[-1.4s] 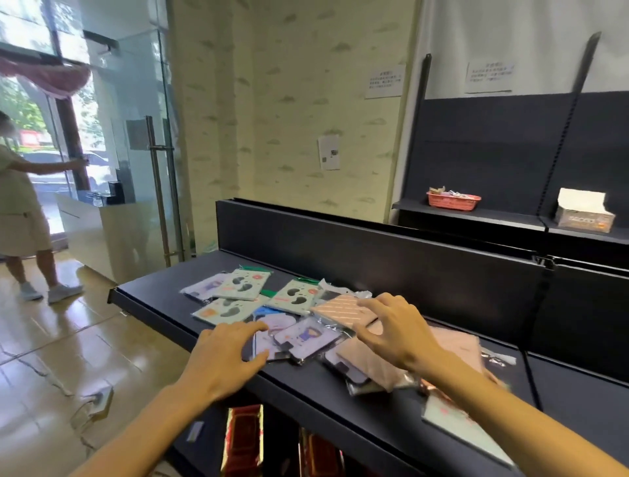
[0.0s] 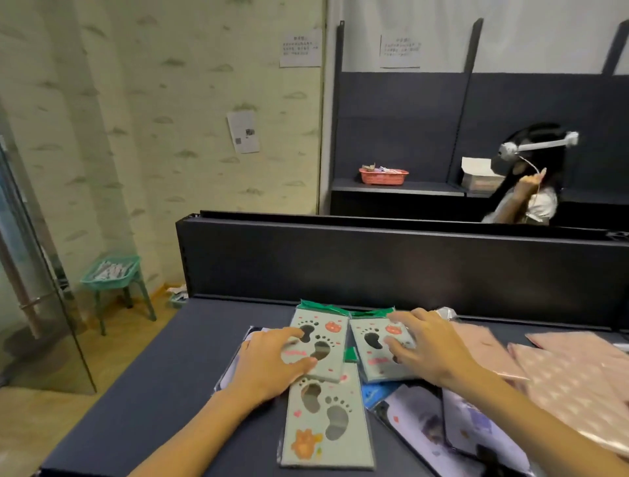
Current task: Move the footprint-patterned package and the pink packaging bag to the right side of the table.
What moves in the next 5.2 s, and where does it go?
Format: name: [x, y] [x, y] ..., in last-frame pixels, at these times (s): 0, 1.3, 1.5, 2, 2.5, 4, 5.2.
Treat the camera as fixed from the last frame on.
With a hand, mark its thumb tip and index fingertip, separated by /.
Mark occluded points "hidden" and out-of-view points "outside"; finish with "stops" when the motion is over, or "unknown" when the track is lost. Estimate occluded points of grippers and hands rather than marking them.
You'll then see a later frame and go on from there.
green footprint-patterned package: [318, 340] [358, 318] [369, 332] [381, 342] [406, 342] outside outside
pink quilted packaging bag: [486, 350] [459, 345] [463, 348] [471, 361] [520, 387] outside outside
left hand: [317, 357]/[305, 331] [355, 339]/[353, 310] [365, 345]/[361, 318] [376, 353]/[372, 326] [400, 357]/[397, 334] outside outside
right hand: [387, 336]/[386, 314] [454, 355]/[478, 334] [453, 354]/[482, 329] [480, 360]/[482, 338] [542, 396]/[545, 362] outside outside

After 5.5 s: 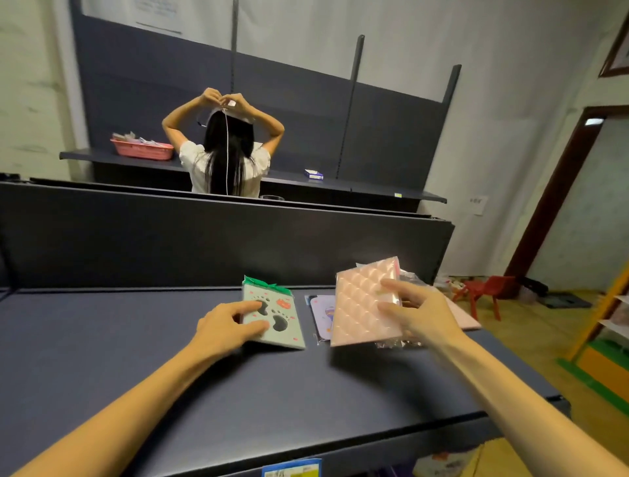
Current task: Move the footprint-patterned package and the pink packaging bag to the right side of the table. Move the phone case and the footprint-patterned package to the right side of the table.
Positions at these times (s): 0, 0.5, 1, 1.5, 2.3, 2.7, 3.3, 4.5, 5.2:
green footprint-patterned package: [272, 314] [274, 321] [258, 313] stops
pink quilted packaging bag: [367, 302] [374, 281] [479, 280] [476, 298] [460, 304] [460, 304] [460, 304] hidden hidden
left hand: [268, 323]/[263, 306] [298, 302]/[284, 285] [400, 292]/[379, 274] [429, 301]/[406, 284] [430, 301]/[403, 287] [431, 328]/[395, 308] [285, 433]/[240, 378] outside unknown
right hand: [381, 305]/[381, 281] [387, 282]/[387, 261] [489, 281]/[482, 261] [486, 297]/[476, 280] [465, 294]/[454, 271] [461, 295]/[440, 273] [326, 368]/[304, 315] outside outside

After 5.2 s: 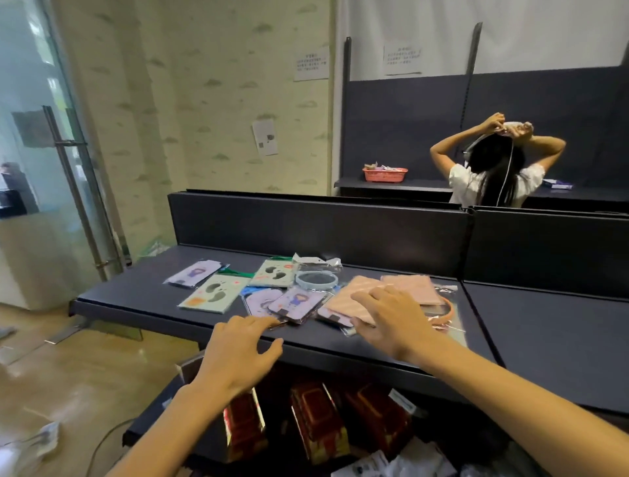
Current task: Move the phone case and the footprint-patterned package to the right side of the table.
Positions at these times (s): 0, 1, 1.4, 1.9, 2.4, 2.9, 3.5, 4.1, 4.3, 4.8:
purple cartoon phone case: [195, 273] [195, 273] [195, 273] [182, 273] [177, 273] [175, 272] [178, 262] [283, 271] [340, 281] [485, 283]
green footprint package with orange bear: [216, 291] [216, 291] [216, 291] [209, 288] [206, 285] [212, 281] [219, 275] [360, 297] [424, 313] [610, 334]
left hand: [281, 341]/[281, 317] [187, 274]/[191, 267] [183, 275]/[187, 269] [176, 278]/[178, 269] [172, 283]/[176, 267] [169, 283]/[172, 270] [171, 273]/[172, 262] [276, 280]/[277, 273] [332, 294]/[334, 281] [483, 299]/[482, 280]
right hand: [351, 317]/[351, 294] [236, 280]/[247, 273] [182, 291]/[225, 283] [181, 288]/[222, 277] [181, 292]/[218, 269] [188, 290]/[219, 275] [208, 278]/[229, 261] [351, 305]/[382, 284] [418, 321]/[452, 302] [613, 340]/outside

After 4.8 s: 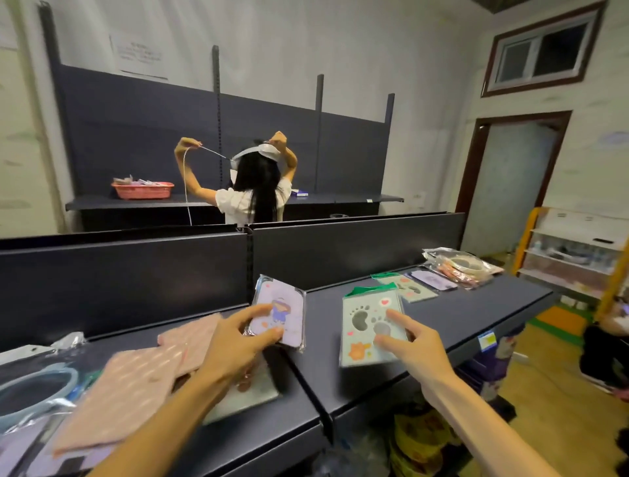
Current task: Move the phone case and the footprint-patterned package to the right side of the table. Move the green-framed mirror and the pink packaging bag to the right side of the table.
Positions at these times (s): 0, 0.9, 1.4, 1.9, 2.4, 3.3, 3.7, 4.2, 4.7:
purple cartoon phone case: [278, 312] [408, 315] [376, 286] [370, 280] [380, 280] [432, 276] [438, 280] stops
green footprint package with orange bear: [371, 326] [475, 308] [411, 284] [395, 290] [397, 294] [381, 288] stops
left hand: [281, 332]/[275, 310] [435, 325]/[420, 309] [399, 293]/[388, 281] [394, 284]/[385, 273] [402, 284]/[392, 274] [457, 276]/[444, 268] [469, 273]/[440, 270] [456, 288]/[433, 285] [428, 343]/[381, 331]
right hand: [375, 332]/[385, 308] [502, 314]/[496, 294] [434, 285]/[428, 271] [421, 285]/[413, 273] [427, 280]/[420, 272] [483, 252]/[473, 240] [485, 253]/[473, 241] [462, 264]/[446, 247] [418, 305]/[395, 282]

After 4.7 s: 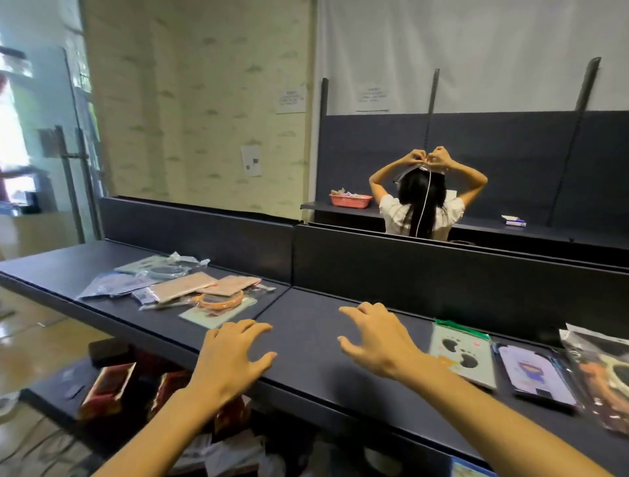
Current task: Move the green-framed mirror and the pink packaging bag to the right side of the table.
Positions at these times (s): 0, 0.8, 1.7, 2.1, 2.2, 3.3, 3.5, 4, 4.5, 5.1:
green-framed mirror in clear bag: [168, 269] [168, 269] [168, 269] [168, 269] [168, 269] [167, 268] [160, 265] [146, 260] [139, 261] [171, 302]
pink quilted packaging bag: [181, 286] [181, 286] [181, 286] [181, 286] [181, 286] [172, 284] [170, 286] [146, 281] [146, 287] [183, 334]
left hand: [276, 354]/[272, 326] [130, 296]/[141, 285] [76, 271]/[101, 267] [119, 264]/[133, 260] [128, 264]/[141, 259] [150, 266]/[161, 254] [144, 264]/[157, 250] [130, 259]/[146, 243] [124, 260]/[137, 240] [155, 299]/[171, 276]
right hand: [337, 333]/[338, 299] [205, 281]/[208, 263] [143, 280]/[164, 267] [161, 283]/[180, 270] [166, 281]/[186, 270] [148, 288]/[177, 280] [146, 288]/[176, 279] [125, 278]/[153, 274] [122, 286]/[156, 280] [157, 336]/[200, 325]

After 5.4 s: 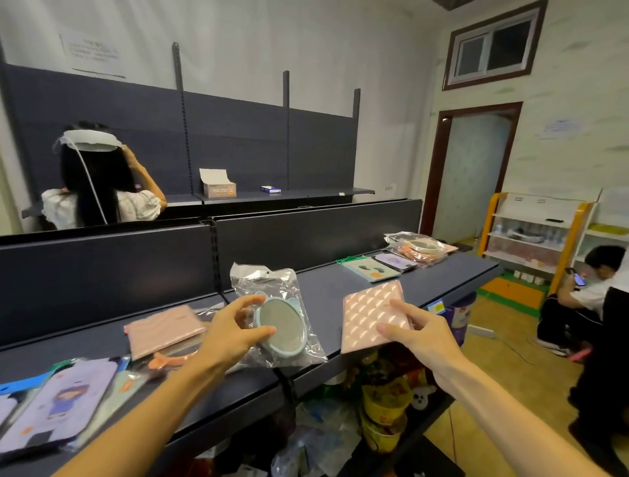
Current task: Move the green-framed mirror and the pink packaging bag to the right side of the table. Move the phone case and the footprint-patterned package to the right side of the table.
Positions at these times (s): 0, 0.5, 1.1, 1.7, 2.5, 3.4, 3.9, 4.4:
green-framed mirror in clear bag: [280, 326] [351, 280] [422, 268] [429, 239] [421, 241] stops
pink quilted packaging bag: [374, 317] [428, 274] [493, 252] [472, 226] [458, 228] [448, 239] [448, 239] hidden
left hand: [275, 332]/[269, 299] [350, 279]/[343, 261] [423, 266]/[413, 251] [429, 237]/[421, 227] [428, 239]/[413, 232] [443, 241]/[424, 241] [442, 259]/[414, 256] [422, 294]/[383, 292]
right hand: [379, 323]/[389, 297] [431, 282]/[435, 266] [495, 259]/[492, 244] [475, 232]/[472, 219] [461, 232]/[454, 222] [451, 238]/[440, 228] [444, 240]/[424, 230] [417, 270]/[394, 254]

